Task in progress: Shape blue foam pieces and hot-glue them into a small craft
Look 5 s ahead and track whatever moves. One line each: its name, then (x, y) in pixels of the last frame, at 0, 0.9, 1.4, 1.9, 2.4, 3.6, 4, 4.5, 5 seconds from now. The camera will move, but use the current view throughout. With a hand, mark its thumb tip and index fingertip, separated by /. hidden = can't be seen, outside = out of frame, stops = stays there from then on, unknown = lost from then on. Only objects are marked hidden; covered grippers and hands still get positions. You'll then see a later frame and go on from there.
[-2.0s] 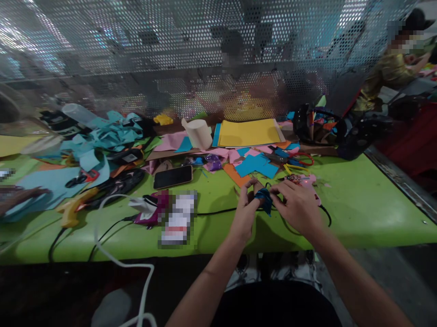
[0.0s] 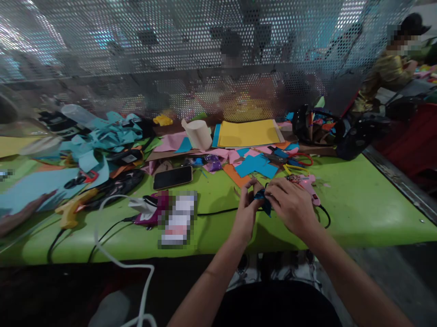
blue foam flower craft: (263, 200) (262, 199) (261, 197) (261, 197) (261, 197) (262, 197) (258, 191) (265, 184) (249, 178)
left hand: (264, 200)/(255, 182) (265, 197)/(254, 182) (264, 198)/(253, 182) (264, 198)/(254, 182) (262, 197)/(253, 181) (261, 196)/(253, 181) (252, 189)/(250, 179) (267, 196)/(260, 184) (253, 184)/(250, 178)
right hand: (269, 193)/(266, 196) (269, 193)/(264, 194) (267, 192)/(263, 192) (267, 192)/(263, 192) (266, 192)/(262, 192) (269, 189)/(266, 189) (266, 200)/(263, 181) (267, 189)/(268, 177) (255, 185)/(257, 172)

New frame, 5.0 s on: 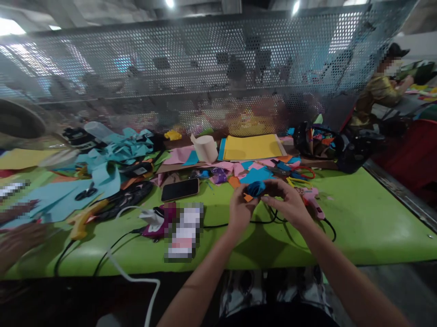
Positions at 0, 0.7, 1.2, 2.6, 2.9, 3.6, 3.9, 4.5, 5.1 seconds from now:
blue foam flower craft: (255, 190) (264, 175) (259, 178) (263, 185) stops
right hand: (262, 197)/(263, 184) (262, 187)/(263, 179) (268, 185)/(265, 178) (269, 190)/(267, 190) stops

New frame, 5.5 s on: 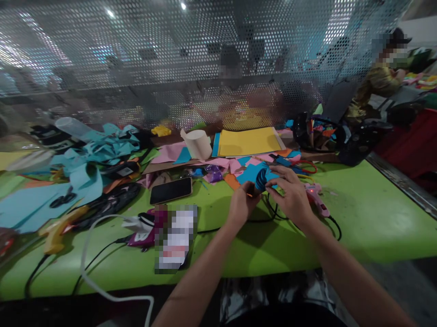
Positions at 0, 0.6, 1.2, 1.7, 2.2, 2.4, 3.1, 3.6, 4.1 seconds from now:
blue foam flower craft: (260, 182) (253, 178) (239, 172) (228, 189) (232, 197) stops
left hand: (260, 195)/(256, 194) (262, 193)/(253, 192) (248, 187)/(242, 190) (236, 203)/(232, 201) (221, 185)/(220, 188) (216, 174)/(209, 176) (218, 177)/(213, 175) (197, 172)/(196, 172) (219, 177)/(211, 180)
right hand: (269, 186)/(266, 187) (273, 182)/(269, 181) (274, 184)/(268, 180) (276, 184)/(271, 180) (279, 183)/(274, 179) (279, 183)/(273, 179) (275, 186)/(271, 181) stops

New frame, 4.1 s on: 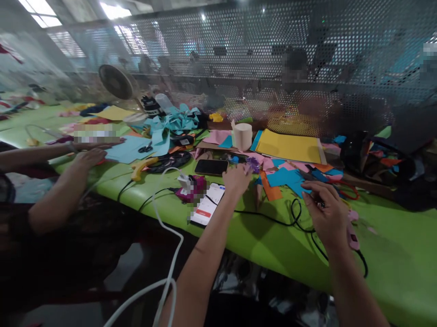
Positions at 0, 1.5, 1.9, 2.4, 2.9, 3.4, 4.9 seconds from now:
small purple plastic packet: (253, 164) (276, 177) (283, 179) (281, 178) (280, 179) (278, 180) (274, 181)
left hand: (252, 168)/(244, 169) (279, 181)/(277, 183) (284, 184)/(285, 186) (281, 183)/(281, 186) (280, 184)/(281, 187) (285, 180)/(286, 179) (283, 179)/(278, 175)
right hand: (306, 194)/(303, 188) (288, 176)/(289, 169) (287, 180)/(289, 178) (294, 178)/(292, 175) (293, 178)/(292, 179) (290, 179)/(289, 181) (285, 183)/(281, 177)

